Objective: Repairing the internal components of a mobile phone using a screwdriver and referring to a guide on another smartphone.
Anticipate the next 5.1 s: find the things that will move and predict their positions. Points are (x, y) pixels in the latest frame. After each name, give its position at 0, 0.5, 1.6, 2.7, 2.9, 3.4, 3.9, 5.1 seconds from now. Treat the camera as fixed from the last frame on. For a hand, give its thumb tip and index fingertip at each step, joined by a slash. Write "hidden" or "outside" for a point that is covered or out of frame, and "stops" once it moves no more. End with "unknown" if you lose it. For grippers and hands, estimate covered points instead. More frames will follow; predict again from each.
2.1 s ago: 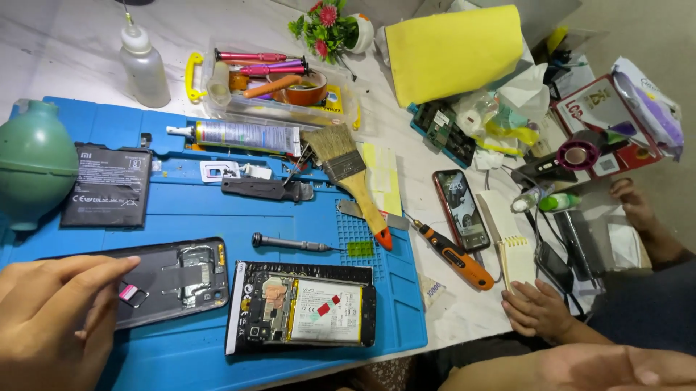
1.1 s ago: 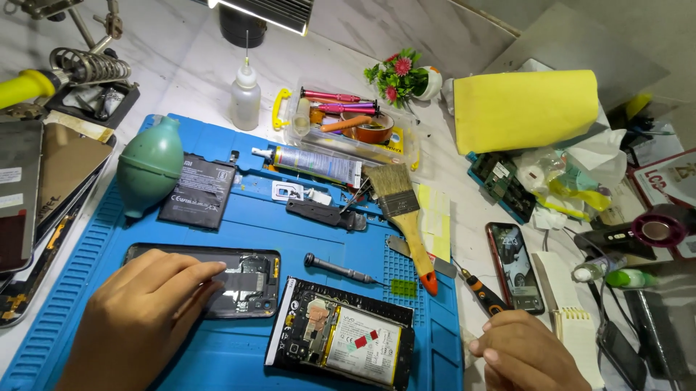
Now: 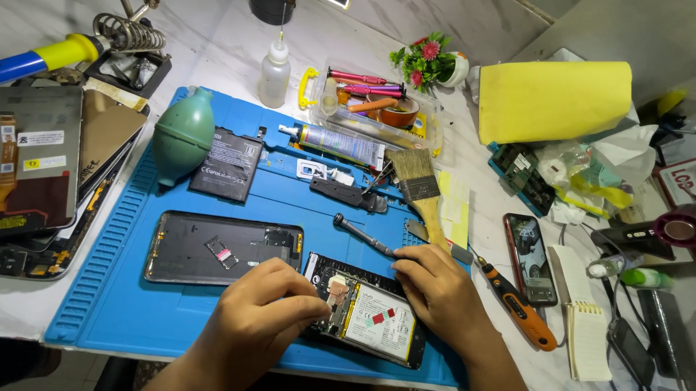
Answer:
gray precision screwdriver: (367, 237) (361, 243) (415, 333) (416, 263) (410, 261) (400, 263) (394, 264) (400, 266)
left hand: (323, 301)/(319, 309) (322, 324)/(319, 317) (336, 336)/(318, 314) (366, 326)/(349, 302) (369, 321)/(350, 300) (359, 315)/(351, 299) (357, 314)/(351, 296) (353, 313)/(352, 299)
right hand: (396, 274)/(392, 263) (400, 257)/(381, 239) (376, 332)/(370, 313) (395, 283)/(453, 261) (391, 286)/(448, 256) (387, 286)/(432, 256) (382, 287)/(423, 258) (394, 291)/(400, 276)

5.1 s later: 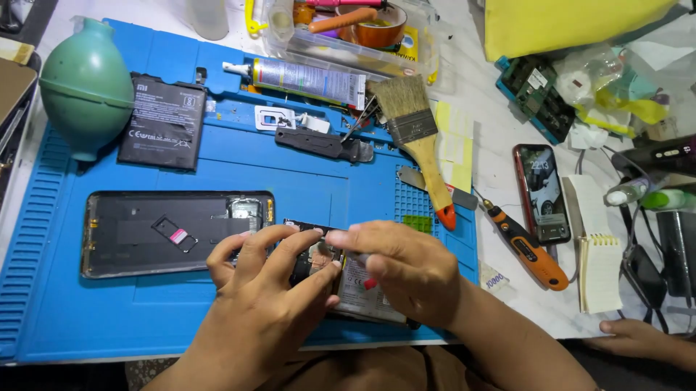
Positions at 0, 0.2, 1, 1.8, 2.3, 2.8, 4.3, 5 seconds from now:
gray precision screwdriver: (371, 251) (370, 253) (398, 231) (384, 254) (384, 262) (380, 266) (319, 355) (317, 359)
smartphone in a red case: (543, 193) (543, 193) (543, 193) (543, 193) (543, 193) (543, 193) (543, 193) (526, 179)
left hand: (333, 290)/(331, 274) (334, 291)/(334, 274) (331, 292)/(336, 274) (332, 291)/(336, 272) (332, 290)/(337, 272) (332, 290)/(337, 271) (344, 319)/(340, 305) (342, 322)/(337, 308)
right hand: (375, 268)/(375, 261) (358, 268)/(387, 251) (376, 245)/(371, 218) (375, 269)/(410, 245) (381, 274)/(394, 267) (391, 274)/(370, 254) (570, 234)/(590, 197) (539, 196)/(564, 172)

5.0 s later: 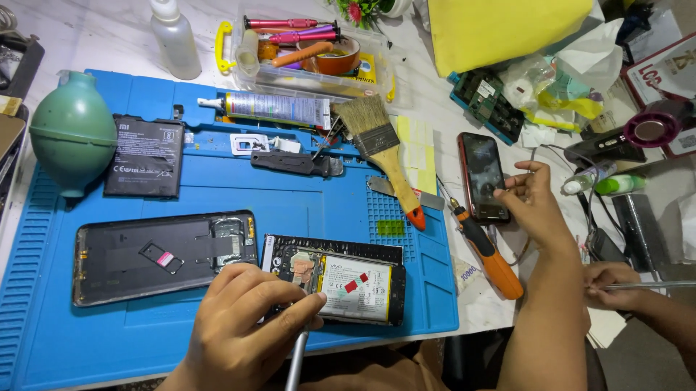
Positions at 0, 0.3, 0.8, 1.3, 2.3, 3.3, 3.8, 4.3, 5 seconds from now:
gray precision screwdriver: (300, 348) (301, 346) (302, 344) (297, 351) (297, 338) (301, 338) stops
right hand: (499, 192)/(518, 168) (488, 186)/(513, 166) (493, 184)/(516, 167) (502, 183)/(520, 167) (504, 169)/(486, 163) (518, 166)/(494, 160) (471, 193)/(510, 150) (508, 174)/(528, 151) (508, 197)/(520, 193)

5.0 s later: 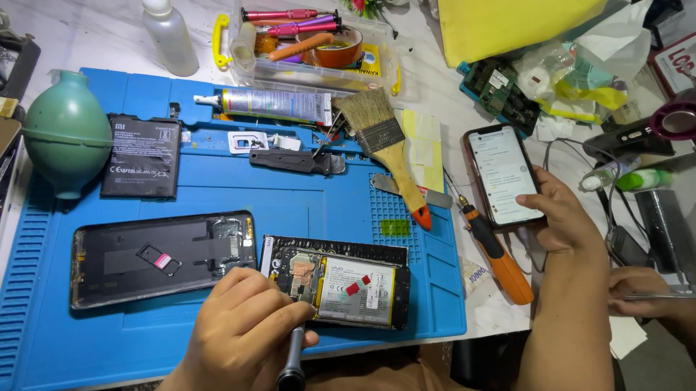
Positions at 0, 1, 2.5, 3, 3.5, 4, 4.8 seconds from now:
gray precision screwdriver: (296, 345) (300, 345) (301, 345) (301, 341) (303, 341) (302, 342) (296, 310)
smartphone in a red case: (505, 176) (559, 167) (598, 141) (585, 145) (582, 146) (578, 147) (573, 151)
left hand: (321, 329)/(306, 314) (328, 330)/(309, 315) (328, 330)/(311, 314) (329, 328)/(313, 311) (330, 330)/(314, 312) (329, 330)/(313, 312) (310, 300)/(323, 289)
right hand: (520, 195)/(532, 191) (580, 164)/(572, 148) (585, 190)/(631, 138) (556, 193)/(623, 148) (548, 196)/(623, 152) (545, 194)/(617, 150) (544, 193)/(615, 147)

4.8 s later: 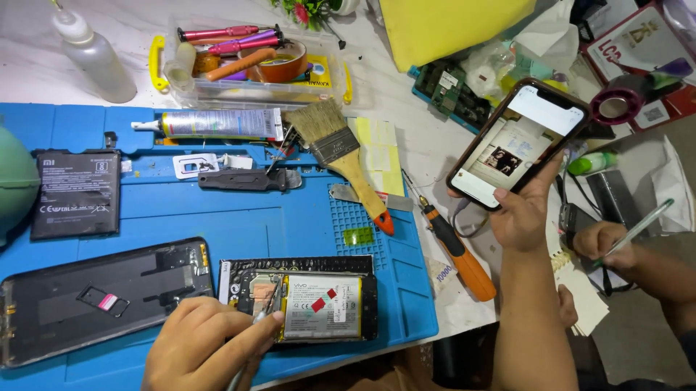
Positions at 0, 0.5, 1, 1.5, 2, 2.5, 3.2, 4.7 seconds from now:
gray precision screwdriver: (252, 339) (240, 358) (249, 353) (251, 352) (252, 351) (252, 351) (251, 354) (248, 356)
smartphone in a red case: (519, 146) (517, 144) (513, 147) (512, 145) (513, 145) (514, 146) (501, 146) (501, 148)
right hand: (497, 188)/(556, 139) (497, 187)/(557, 139) (495, 190)/(549, 140) (500, 182)/(548, 136) (501, 181)/(548, 138) (499, 183)/(548, 139) (488, 180)/(534, 133) (489, 181)/(533, 133)

